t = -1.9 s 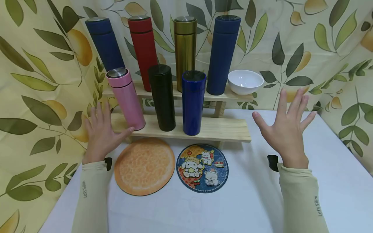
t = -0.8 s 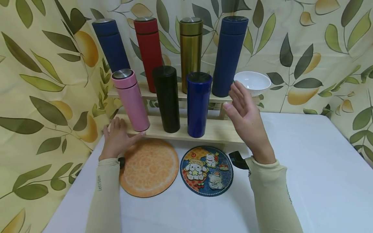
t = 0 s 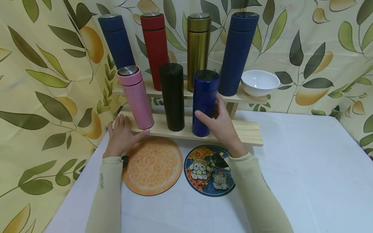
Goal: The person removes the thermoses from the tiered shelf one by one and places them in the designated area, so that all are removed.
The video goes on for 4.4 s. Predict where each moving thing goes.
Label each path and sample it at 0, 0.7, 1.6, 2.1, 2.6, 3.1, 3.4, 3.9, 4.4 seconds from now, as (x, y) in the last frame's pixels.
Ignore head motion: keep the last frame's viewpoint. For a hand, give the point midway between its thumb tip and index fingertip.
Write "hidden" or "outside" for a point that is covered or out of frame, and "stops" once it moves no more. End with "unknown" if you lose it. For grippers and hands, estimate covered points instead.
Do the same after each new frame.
glossy royal blue thermos: (203, 104) (204, 104) (244, 93) (277, 87) (309, 94) (300, 101) (292, 98) (284, 94) (277, 99)
right hand: (211, 100) (209, 105) (245, 94) (277, 89) (310, 92) (302, 98) (295, 96) (287, 94) (280, 98)

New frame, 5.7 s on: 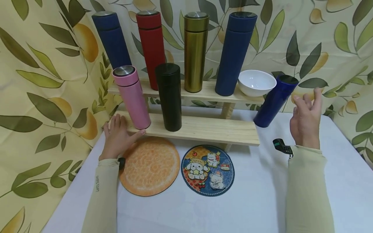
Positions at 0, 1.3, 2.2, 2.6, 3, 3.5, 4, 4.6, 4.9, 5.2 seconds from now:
black thermos: (170, 98) (170, 98) (170, 98) (169, 98) (174, 100) (196, 98) (231, 101) (286, 94) (306, 93) (317, 94)
right hand: (312, 91) (211, 69) (174, 81) (169, 89) (175, 90) (198, 89) (231, 93) (283, 85) (308, 82) (324, 83)

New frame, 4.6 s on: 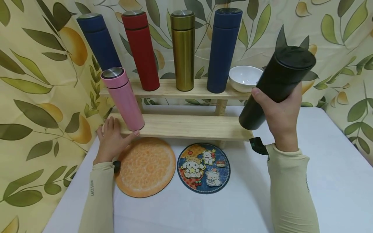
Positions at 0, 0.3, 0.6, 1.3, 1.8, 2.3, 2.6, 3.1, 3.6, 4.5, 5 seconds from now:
black thermos: (274, 89) (294, 87) (305, 88) (310, 94) (303, 95) (295, 98) (294, 98) (294, 97) (292, 95) stops
right hand: (271, 79) (295, 75) (312, 76) (321, 86) (311, 89) (302, 92) (296, 97) (291, 114) (286, 111) (329, 74) (296, 64)

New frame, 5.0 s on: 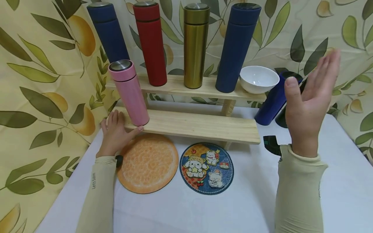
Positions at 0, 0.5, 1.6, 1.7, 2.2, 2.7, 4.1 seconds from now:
pink thermos: (130, 94) (130, 94) (131, 94) (131, 94) (131, 94) (136, 97) (212, 93)
right hand: (317, 67) (209, 78) (134, 78) (133, 79) (132, 88) (138, 93) (215, 83)

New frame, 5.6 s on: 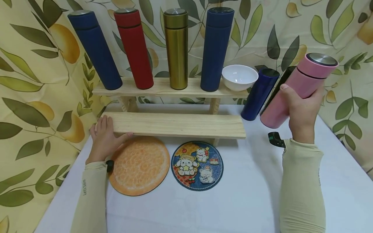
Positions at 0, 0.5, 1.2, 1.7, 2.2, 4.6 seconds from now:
pink thermos: (297, 91) (305, 97) (312, 103) (309, 106) hidden (298, 92)

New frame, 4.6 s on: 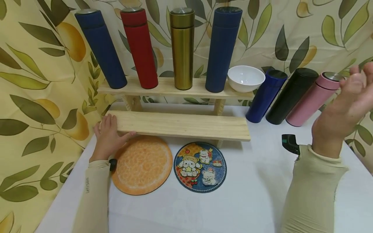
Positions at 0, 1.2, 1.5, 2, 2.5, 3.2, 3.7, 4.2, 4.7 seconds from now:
matte navy thermos: (222, 50) (224, 51) (225, 52) (224, 53) (229, 63) (259, 88) (283, 97) (284, 105) (277, 111)
right hand: (364, 70) (237, 18) (228, 24) (226, 25) (234, 33) (269, 61) (296, 72) (296, 83) (286, 91)

